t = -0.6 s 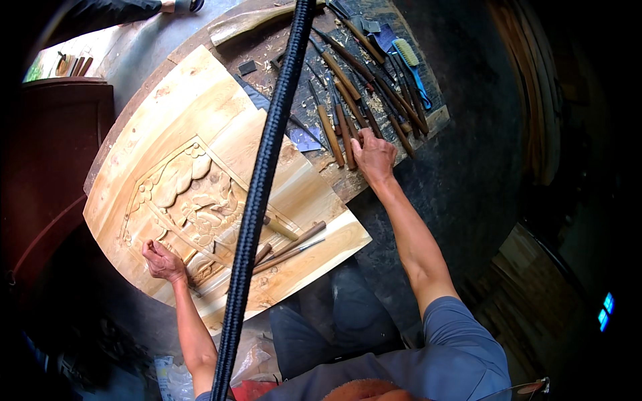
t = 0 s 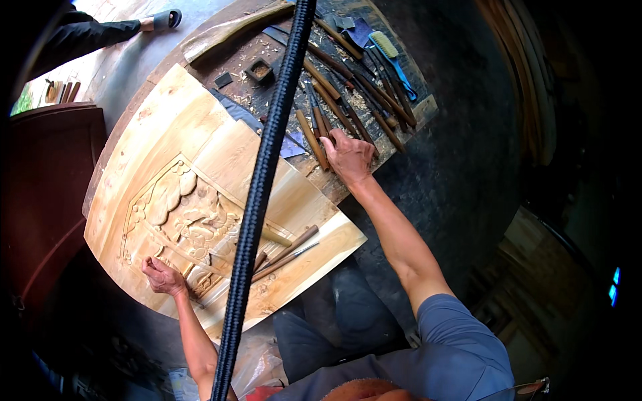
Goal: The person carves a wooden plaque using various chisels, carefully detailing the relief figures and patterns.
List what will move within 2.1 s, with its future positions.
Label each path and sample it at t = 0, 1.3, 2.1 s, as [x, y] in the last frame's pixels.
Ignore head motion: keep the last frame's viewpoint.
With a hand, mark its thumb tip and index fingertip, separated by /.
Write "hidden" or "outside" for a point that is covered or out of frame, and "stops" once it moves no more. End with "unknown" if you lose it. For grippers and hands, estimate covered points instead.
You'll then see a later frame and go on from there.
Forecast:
chisel with reddish-brown wooden handle: [320, 122] [304, 127] [304, 147]
left hand: [154, 258]/[147, 257] [151, 262]/[146, 259] [177, 291]/[175, 289]
right hand: [324, 140]/[333, 135] [313, 132]/[320, 134] [323, 138]/[330, 126]

